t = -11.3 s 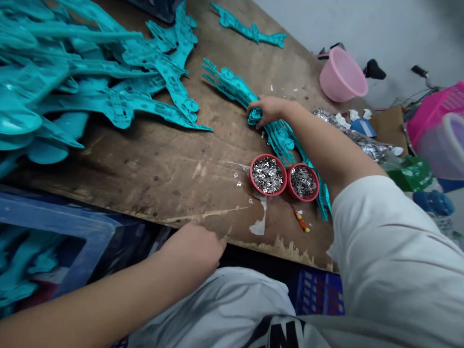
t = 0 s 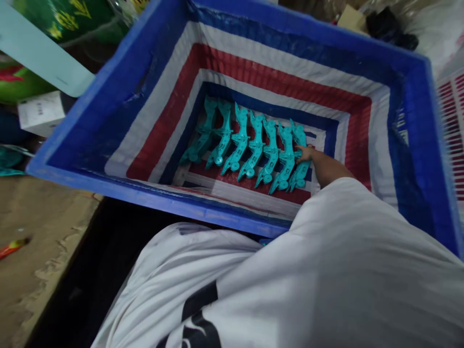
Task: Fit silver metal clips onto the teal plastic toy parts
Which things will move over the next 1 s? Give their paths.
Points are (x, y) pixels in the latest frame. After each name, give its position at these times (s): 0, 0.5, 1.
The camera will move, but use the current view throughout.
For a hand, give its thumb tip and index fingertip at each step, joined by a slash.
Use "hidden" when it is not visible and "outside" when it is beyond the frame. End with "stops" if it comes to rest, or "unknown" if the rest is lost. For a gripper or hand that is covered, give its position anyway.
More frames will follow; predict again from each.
stack of teal plastic parts: (300, 157) (277, 181) hidden
right hand: (292, 157)/(295, 151) (185, 109)/(194, 93) outside

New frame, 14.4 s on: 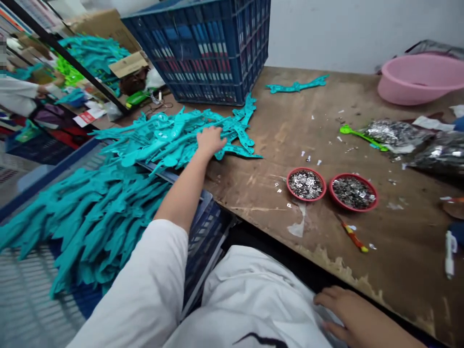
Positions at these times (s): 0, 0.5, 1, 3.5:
loose pile of teal plastic parts: (180, 137) (192, 137) (227, 135) (240, 132)
left hand: (223, 138)/(218, 130) (177, 137)/(163, 133) (222, 130)/(204, 126) unknown
right hand: (324, 321)/(311, 313) (326, 307)/(308, 293) unknown

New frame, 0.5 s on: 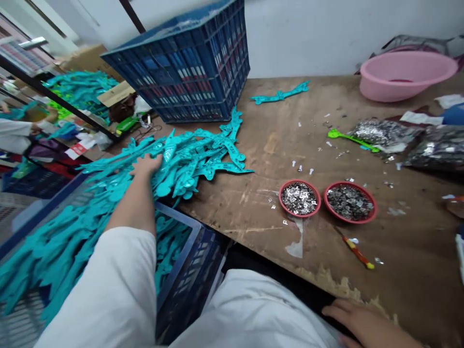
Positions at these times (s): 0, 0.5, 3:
loose pile of teal plastic parts: (181, 159) (215, 154) (227, 150)
left hand: (165, 163)/(151, 160) (209, 150)/(191, 148) unknown

